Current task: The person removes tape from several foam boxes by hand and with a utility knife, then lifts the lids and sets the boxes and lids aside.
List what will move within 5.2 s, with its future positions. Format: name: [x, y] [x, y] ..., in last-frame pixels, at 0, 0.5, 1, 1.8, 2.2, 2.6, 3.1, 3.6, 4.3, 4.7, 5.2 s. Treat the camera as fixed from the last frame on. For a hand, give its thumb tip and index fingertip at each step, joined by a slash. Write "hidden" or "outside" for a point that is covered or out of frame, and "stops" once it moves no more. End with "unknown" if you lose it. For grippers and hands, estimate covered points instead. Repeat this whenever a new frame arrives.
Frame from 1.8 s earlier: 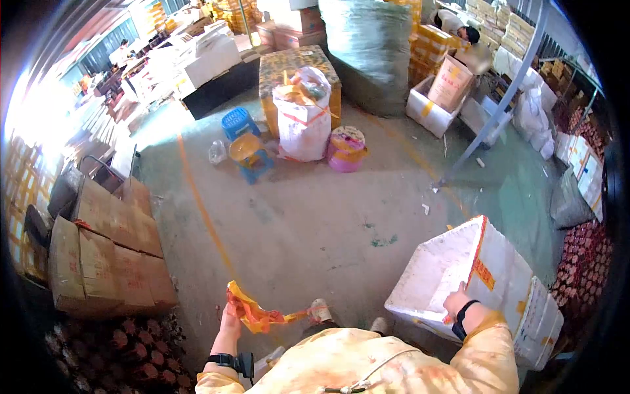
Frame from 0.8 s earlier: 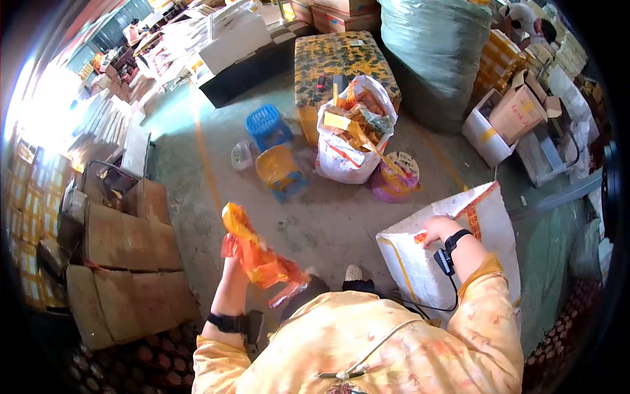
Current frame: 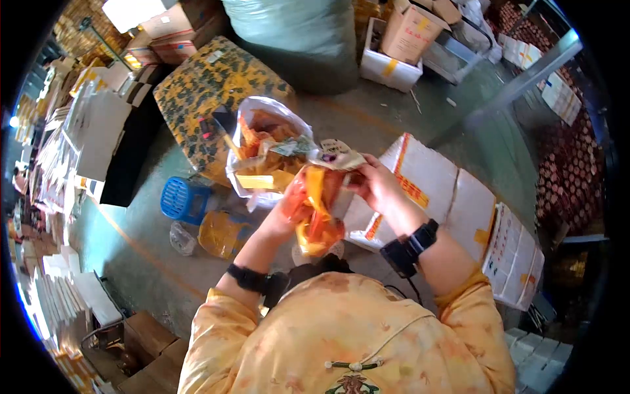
crumpled wad of orange and yellow tape: [317, 205] [317, 168] [286, 119] [258, 161] [248, 139] [255, 132] [255, 132] hidden hidden hidden hidden
white foam box with orange printed tape: [399, 192] [399, 192] [399, 192] [399, 192] [399, 192] [399, 192] [399, 192] [399, 192] [398, 197] [401, 191] [457, 206]
taped stack of white foam boxes: [492, 236] [492, 236] [492, 236] [492, 236] [492, 236] [492, 236] [492, 236] [492, 236] [484, 245] [483, 244] [506, 267]
red and black utility knife: [206, 129] [206, 129] [206, 129] [206, 129] [206, 129] [205, 127] [224, 118] [370, 198] [439, 299] [447, 294] [471, 296]
left hand: [314, 203]/[318, 178] [311, 153]/[328, 152] [232, 170]/[231, 156] [245, 168]/[248, 162] [205, 129]/[203, 122] [213, 137]/[209, 132] [207, 117]/[224, 121] [341, 227]/[352, 233] [361, 242]/[367, 227] [373, 231]/[372, 220] [509, 215]/[497, 196]
right hand: [357, 163]/[348, 155] [331, 194]/[326, 166] [295, 122]/[294, 111] [255, 154]/[253, 149] [248, 132]/[248, 129] [286, 139]/[285, 135] [254, 129]/[257, 122] [360, 208]/[366, 197] [443, 294]/[438, 297] [449, 293]/[447, 293] [470, 307]/[471, 305]

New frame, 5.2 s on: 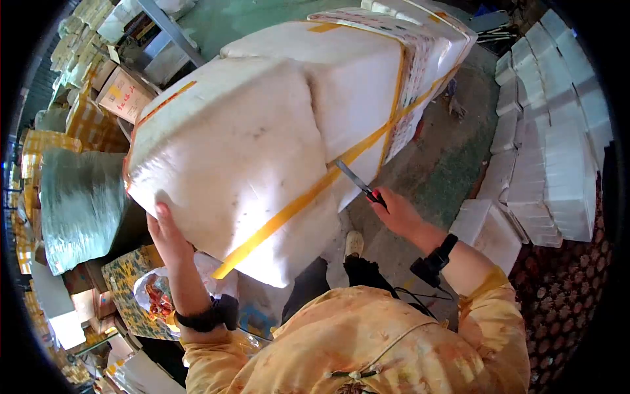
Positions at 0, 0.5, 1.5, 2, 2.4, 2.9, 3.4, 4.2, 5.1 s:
white foam box with orange printed tape: [234, 167] [239, 187] [210, 214] [256, 241] [297, 238] [318, 255] [311, 267] [307, 276] [313, 265]
taped stack of white foam boxes: [379, 84] [370, 92] [342, 180] stops
red and black utility knife: [364, 187] [342, 185] [368, 199] [377, 211] [309, 277] [290, 268] [307, 284] [273, 265] [274, 216]
long yellow tape strip: hidden hidden hidden hidden [208, 244] [208, 244] [208, 244] [256, 274] [266, 230]
left hand: [156, 204]/[160, 188] [151, 193]/[160, 184] [166, 274]/[150, 260] [268, 320]/[265, 314] [303, 307]/[295, 298] [345, 335]/[344, 330] [276, 308]/[279, 300] [310, 327]/[308, 320] [314, 318]/[316, 311]
right hand: [375, 205]/[377, 195] [352, 202]/[354, 194] [374, 205]/[375, 202] [375, 207]/[373, 204] [316, 269]/[315, 263] [293, 258]/[294, 248] [313, 274]/[315, 270] [270, 249]/[273, 253] [263, 193]/[271, 194]

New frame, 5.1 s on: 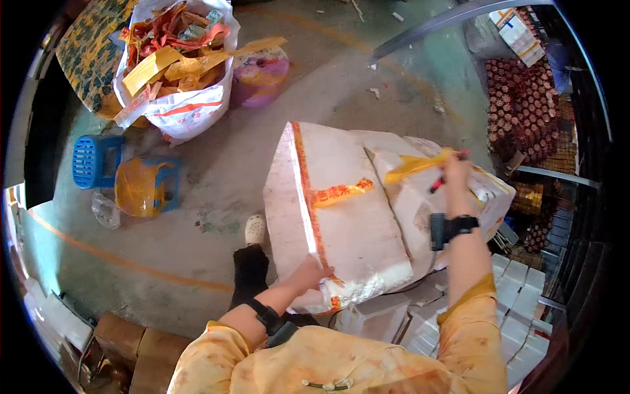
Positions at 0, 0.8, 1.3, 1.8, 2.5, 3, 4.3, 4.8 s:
white foam box with orange printed tape: [337, 215] [345, 240] [276, 312] [127, 373] [91, 366] [78, 348] outside outside
red and black utility knife: [448, 172] [464, 302] [448, 300] [288, 325] [75, 144] [93, 84] hidden hidden
long yellow tape strip: [418, 164] [467, 157] hidden hidden hidden hidden hidden hidden
left hand: [333, 270]/[327, 262] [307, 252]/[310, 248] [259, 336]/[266, 326] outside/[144, 387] [117, 385]/[117, 382] [101, 384]/[102, 378] outside outside
right hand: [449, 150]/[448, 157] [464, 291]/[465, 284] [444, 307]/[445, 294] [280, 340]/[277, 329] [69, 139]/[71, 148] [92, 89]/[101, 78] unknown

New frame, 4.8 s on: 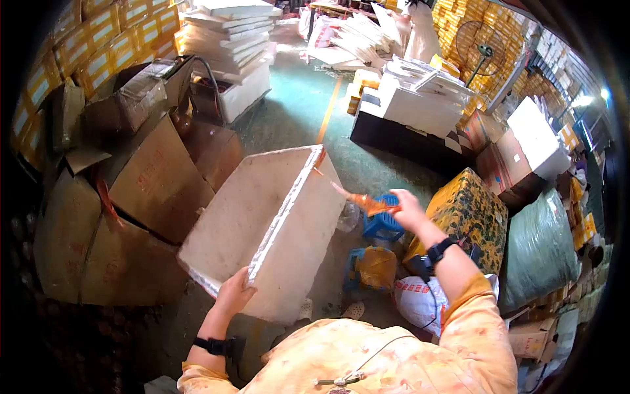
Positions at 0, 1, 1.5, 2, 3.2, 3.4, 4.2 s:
white foam box with orange printed tape: [266, 231] [275, 247] [294, 251] [257, 256] [306, 249] [311, 246] [376, 253]
orange printed tape strips: [369, 204] [345, 288] [423, 210] [443, 237] [381, 207] [409, 223] [398, 228]
left hand: [256, 290]/[251, 268] [280, 295]/[271, 273] [286, 309]/[288, 300] [266, 313]/[267, 309] [278, 319]/[286, 312] [277, 315]/[285, 309] [367, 265]/[362, 253]
right hand: [393, 208]/[393, 190] [318, 261]/[317, 262] [461, 191]/[451, 185] [446, 218]/[445, 218] [374, 225]/[367, 220] [381, 227]/[375, 227] [415, 228]/[415, 225]

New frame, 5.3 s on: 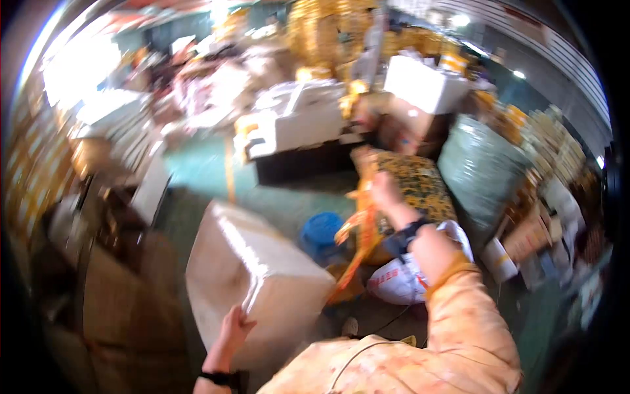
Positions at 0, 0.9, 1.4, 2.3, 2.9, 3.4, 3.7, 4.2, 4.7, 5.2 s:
white foam box with orange printed tape: [254, 291] [243, 300] [197, 335] [226, 327] [261, 285] [274, 269] [251, 282] [261, 298] [281, 302] [275, 303]
orange printed tape strips: [362, 219] [282, 255] [324, 228] [333, 251] [338, 279] [335, 273] [334, 269] [331, 260] [345, 213] [357, 171]
left hand: [255, 321]/[243, 316] [292, 371]/[290, 360] [160, 368]/[168, 368] [255, 364]/[228, 367] [251, 352]/[240, 357] [310, 300]/[291, 289] [312, 297]/[293, 286] [324, 329]/[306, 321] [329, 375]/[321, 364] [326, 373]/[320, 360]
right hand: [368, 187]/[373, 186] [259, 237]/[261, 234] [334, 178]/[339, 184] [312, 230]/[293, 221] [308, 272]/[304, 268] [313, 337]/[310, 328] [338, 328]/[322, 327] [322, 243]/[323, 236] [342, 185]/[339, 183] [367, 143]/[361, 139]

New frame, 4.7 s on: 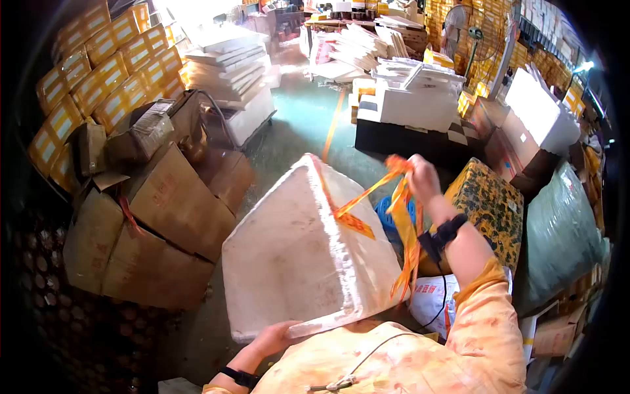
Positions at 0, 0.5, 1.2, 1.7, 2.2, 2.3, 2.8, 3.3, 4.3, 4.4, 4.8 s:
white foam box with orange printed tape: [305, 251] [298, 248] [265, 254] [254, 260] [237, 242] [236, 232] [244, 225] [264, 215] [223, 227] [215, 234] [173, 322]
orange printed tape strips: [402, 197] [435, 162] [349, 213] [323, 228] [307, 233] [309, 231] [405, 212] [343, 219] [310, 225] [302, 217] [299, 187]
left hand: [299, 338]/[300, 324] [296, 334]/[300, 319] [287, 318]/[291, 301] [237, 249]/[254, 244] [251, 252]/[257, 250] [253, 247]/[259, 245] [221, 251]/[226, 247] [210, 272]/[222, 256] [195, 292]/[198, 280] [190, 291]/[192, 285] [177, 329]/[179, 323]
right hand: [410, 167]/[408, 165] [454, 137]/[450, 131] [340, 221]/[352, 218] [319, 266]/[326, 246] [305, 222]/[306, 225] [306, 220]/[308, 220] [426, 178]/[429, 184] [336, 210]/[334, 204] [304, 206]/[302, 210] [303, 205]/[303, 206] [306, 150]/[304, 152]

